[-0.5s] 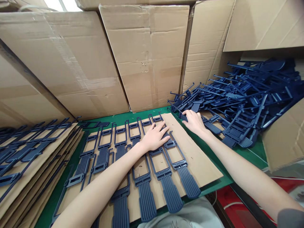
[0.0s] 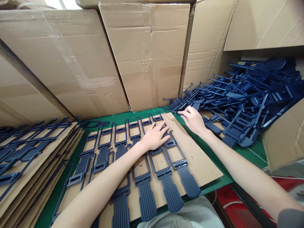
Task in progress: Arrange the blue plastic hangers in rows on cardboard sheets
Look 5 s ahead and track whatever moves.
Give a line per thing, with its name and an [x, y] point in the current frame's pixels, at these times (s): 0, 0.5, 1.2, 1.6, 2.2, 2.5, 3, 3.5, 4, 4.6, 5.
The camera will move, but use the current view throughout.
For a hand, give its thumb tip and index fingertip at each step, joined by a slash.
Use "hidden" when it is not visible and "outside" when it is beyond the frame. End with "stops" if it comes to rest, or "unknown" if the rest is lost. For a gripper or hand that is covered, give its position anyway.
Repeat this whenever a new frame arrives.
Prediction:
blue plastic hanger: [181, 115] [180, 115] [179, 117] [177, 125] [177, 129] [175, 127] stops
right hand: [183, 115]/[178, 113] [185, 116]/[183, 114] [183, 117]/[184, 115] [180, 127]/[181, 123] [175, 128]/[178, 126] [174, 126]/[176, 124] [191, 116]/[192, 111] [196, 117]/[193, 115] [197, 115]/[194, 112] [196, 106]/[197, 102] [190, 108]/[195, 115]

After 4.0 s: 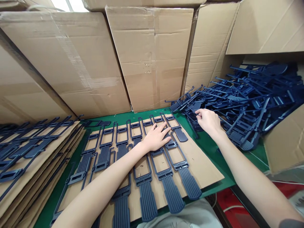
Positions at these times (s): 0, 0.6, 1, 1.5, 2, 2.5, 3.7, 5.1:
blue plastic hanger: [196, 120] [198, 118] [196, 126] [196, 125] [203, 123] [197, 127] [205, 142] [196, 160]
right hand: [199, 117]/[196, 114] [198, 108]/[199, 104] [192, 110]/[197, 116] [193, 107]/[191, 112] [199, 102]/[192, 109] [190, 110]/[190, 114] [187, 115]/[191, 116] [183, 132]/[183, 130]

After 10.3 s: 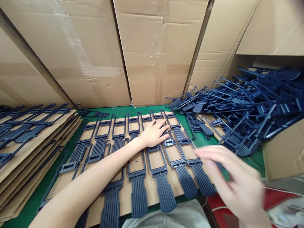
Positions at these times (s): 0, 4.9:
blue plastic hanger: [176, 127] [168, 132]
blue plastic hanger: [193, 160] [179, 168]
cardboard sheet with rows of hangers: [135, 165] [146, 163]
left hand: [169, 136]/[170, 127] outside/[58, 194]

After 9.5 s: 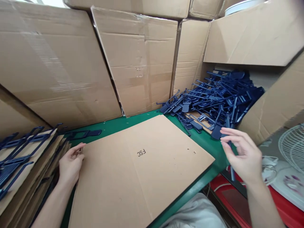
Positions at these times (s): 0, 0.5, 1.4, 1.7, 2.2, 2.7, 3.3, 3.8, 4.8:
blue plastic hanger: [230, 152] [136, 159] [97, 170] [101, 167] stops
blue plastic hanger: hidden hidden hidden hidden [168, 111] [158, 113] [131, 177] [134, 178] [114, 225]
left hand: [85, 156]/[85, 146] [94, 156]/[90, 145] [99, 153]/[91, 146] [98, 152]/[94, 144] [98, 153]/[96, 145] [97, 153]/[93, 145] [98, 152]/[92, 144] [100, 155]/[96, 143] [100, 155]/[99, 144]
right hand: [223, 142]/[220, 140] [148, 141]/[143, 145] [111, 185]/[106, 183] [147, 124]/[143, 123] [172, 112]/[169, 112] [158, 111]/[156, 112] [138, 155]/[134, 160] [131, 158]/[128, 158] [108, 197]/[108, 197]

